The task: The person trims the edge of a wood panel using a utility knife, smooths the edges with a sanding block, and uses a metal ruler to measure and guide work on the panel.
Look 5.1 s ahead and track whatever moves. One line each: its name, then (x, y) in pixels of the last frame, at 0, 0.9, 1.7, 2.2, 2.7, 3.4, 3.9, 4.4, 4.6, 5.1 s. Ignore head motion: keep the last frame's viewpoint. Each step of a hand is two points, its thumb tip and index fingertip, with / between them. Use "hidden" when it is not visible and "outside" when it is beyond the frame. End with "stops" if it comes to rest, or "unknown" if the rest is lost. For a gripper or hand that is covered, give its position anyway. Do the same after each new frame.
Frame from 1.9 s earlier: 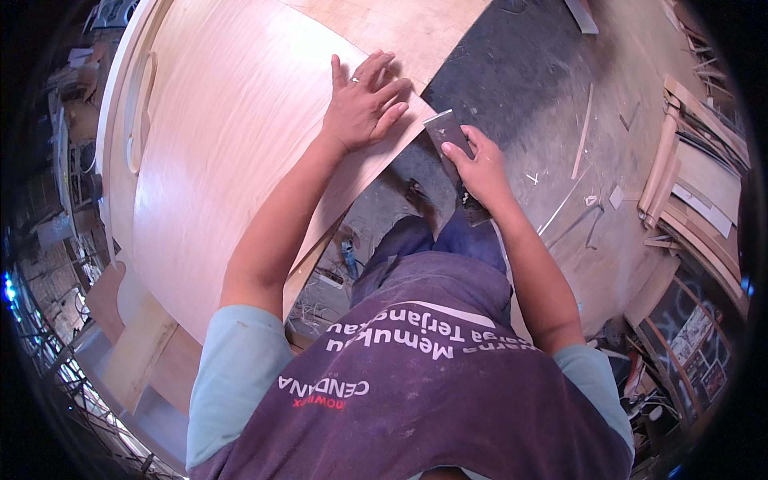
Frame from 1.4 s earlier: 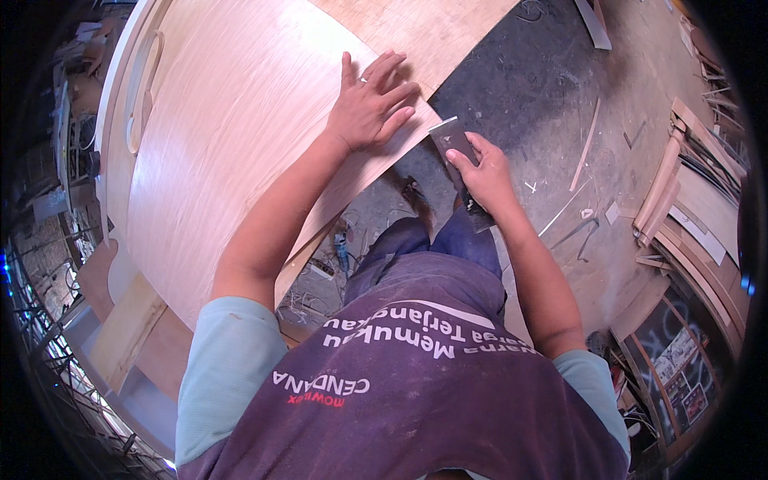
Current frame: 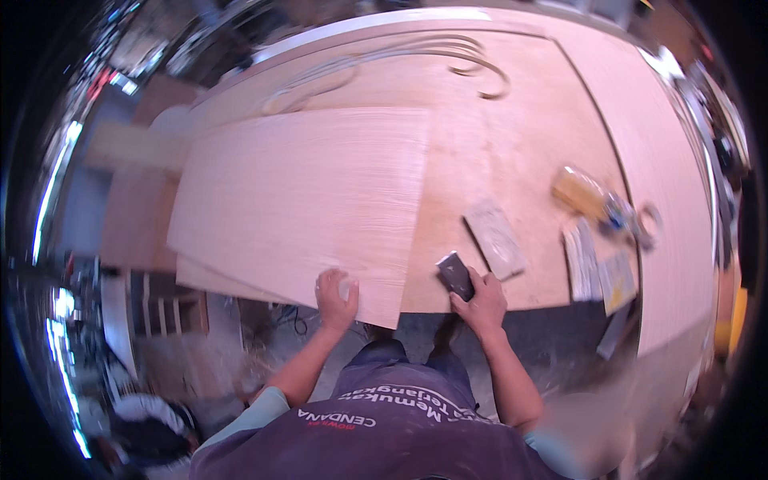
light wood veneer panel: (300, 202) (304, 208) (308, 202) (308, 202) (308, 202) (308, 202) (308, 202) (304, 204) (303, 206) (293, 233)
dark flat metal blade: (461, 283) (466, 306) (379, 350) (380, 349) (388, 352) (442, 301) (445, 277) (445, 277) (445, 277) (440, 273)
pale rectangular sanding block: (496, 240) (496, 240) (496, 240) (496, 240) (496, 240) (496, 240) (502, 214) (525, 148) stops
red utility knife: hidden (533, 216) (533, 216) (533, 216) (533, 216) (533, 216) (533, 216) (533, 216) (506, 208) (468, 267)
left hand: (356, 286)/(346, 275) (368, 329)/(361, 330) (367, 264)/(369, 238) (370, 266)/(373, 239) (370, 267)/(372, 241) (368, 268)/(369, 241) (314, 318)/(309, 322) (353, 316)/(363, 317) (354, 314)/(365, 314) (323, 346)/(335, 344)
right hand: (456, 296)/(472, 269) (451, 308)/(476, 282) (370, 347)/(396, 340) (369, 347)/(398, 342) (379, 352)/(401, 339) (431, 310)/(454, 288) (517, 224)/(492, 197) (515, 201)/(516, 178) (513, 222)/(514, 208) (458, 285)/(474, 263)

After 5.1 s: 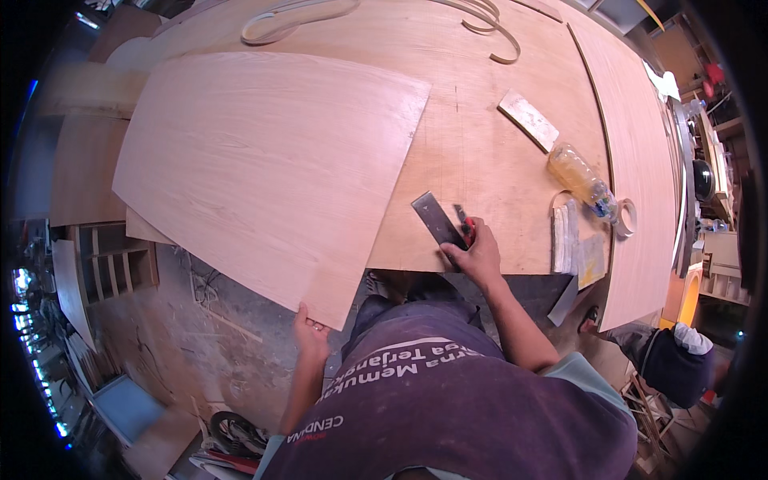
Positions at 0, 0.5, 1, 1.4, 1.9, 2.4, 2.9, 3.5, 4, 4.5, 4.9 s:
light wood veneer panel: (264, 172) (236, 193) (238, 200) (242, 200) (244, 198) (248, 205) (248, 204) (248, 208) (247, 209) (243, 196) (247, 193)
dark flat metal blade: (442, 229) (472, 187) (497, 170) stops
red utility knife: (468, 226) (491, 194) (431, 150) (392, 129) (379, 136) (410, 133) (411, 142) (408, 145) (404, 149) (442, 135) (419, 176)
left hand: (299, 302)/(309, 299) (248, 334)/(261, 327) (249, 352)/(260, 349) (294, 314)/(320, 308) (295, 295)/(321, 288) (297, 296)/(313, 289) (294, 298)/(311, 293) (295, 300)/(312, 292) (296, 298)/(313, 293) (300, 292)/(323, 289) (250, 312)/(253, 314)
right hand: (450, 242)/(468, 222) (478, 209)/(495, 194) (431, 170)/(433, 157) (393, 162)/(396, 150) (391, 168)/(385, 153) (418, 156)/(415, 146) (419, 167)/(418, 156) (416, 169)/(416, 157) (409, 176)/(412, 164) (440, 158)/(447, 141) (425, 179)/(426, 170)

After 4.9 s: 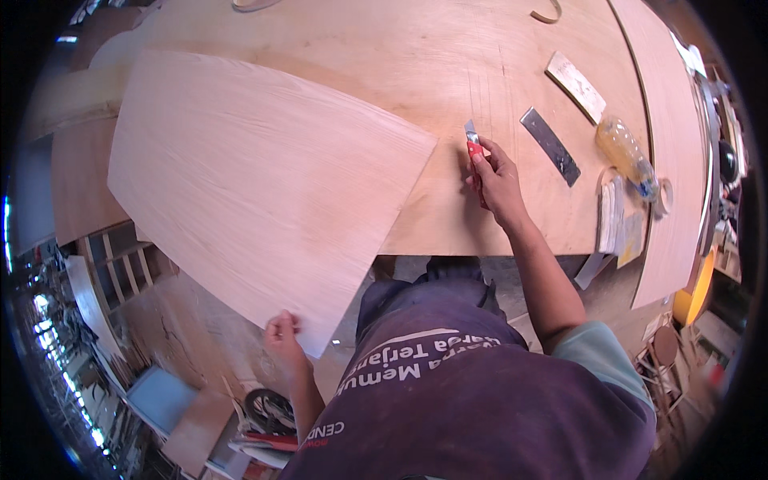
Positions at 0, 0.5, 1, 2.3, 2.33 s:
red utility knife: (476, 156) (453, 149) (449, 153) (443, 148) (444, 149)
left hand: (286, 312)/(289, 312) (286, 217)/(260, 191) (289, 208)/(264, 180) stops
right hand: (474, 153)/(472, 142) (452, 155)/(463, 141) (445, 158)/(454, 142) stops

